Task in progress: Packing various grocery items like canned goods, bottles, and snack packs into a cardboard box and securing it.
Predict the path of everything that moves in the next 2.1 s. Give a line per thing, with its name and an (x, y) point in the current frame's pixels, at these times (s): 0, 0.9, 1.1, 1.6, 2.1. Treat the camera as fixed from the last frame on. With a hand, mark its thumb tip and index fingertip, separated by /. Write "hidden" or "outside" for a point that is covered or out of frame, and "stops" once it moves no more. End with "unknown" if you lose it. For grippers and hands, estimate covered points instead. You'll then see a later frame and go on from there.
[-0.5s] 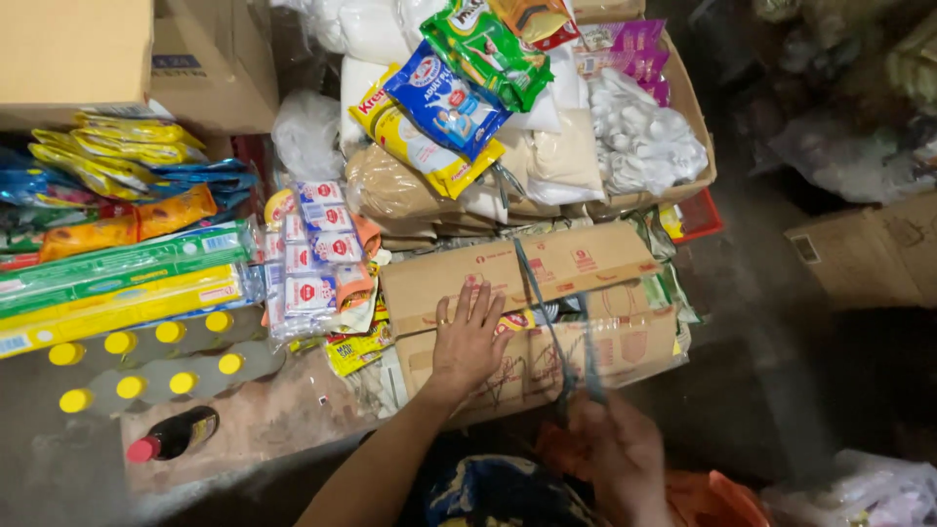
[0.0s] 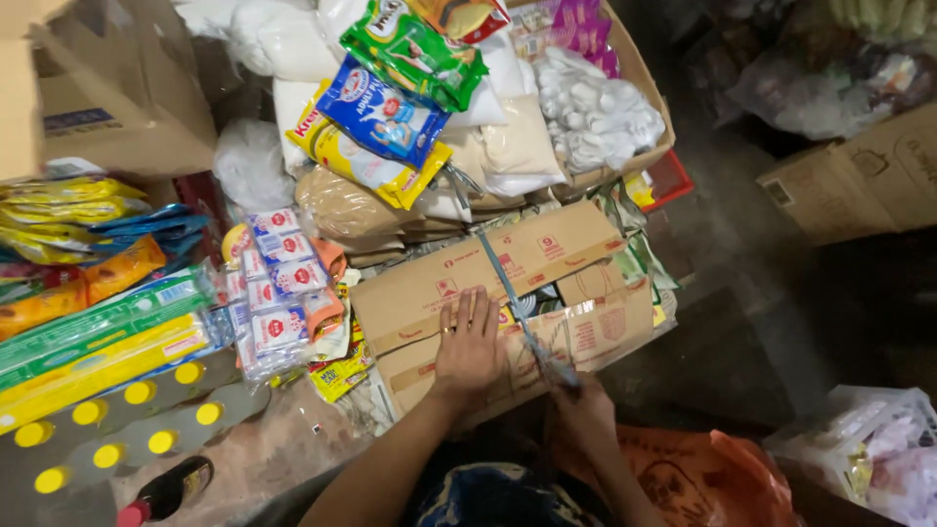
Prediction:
blue-gray plastic tying string: (527, 331) (582, 274) (600, 295) (501, 261) (476, 257)
brown cardboard box with red print: (505, 312) (503, 315) (500, 315) (491, 313) (484, 316)
left hand: (498, 339)/(490, 299) (515, 335)/(493, 295) (513, 336)/(493, 296) (508, 330)/(484, 290) (520, 328)/(488, 292)
right hand: (552, 387)/(563, 383) (617, 282)/(616, 266) (646, 323)/(645, 313) (490, 164)/(509, 177) (448, 182)/(445, 190)

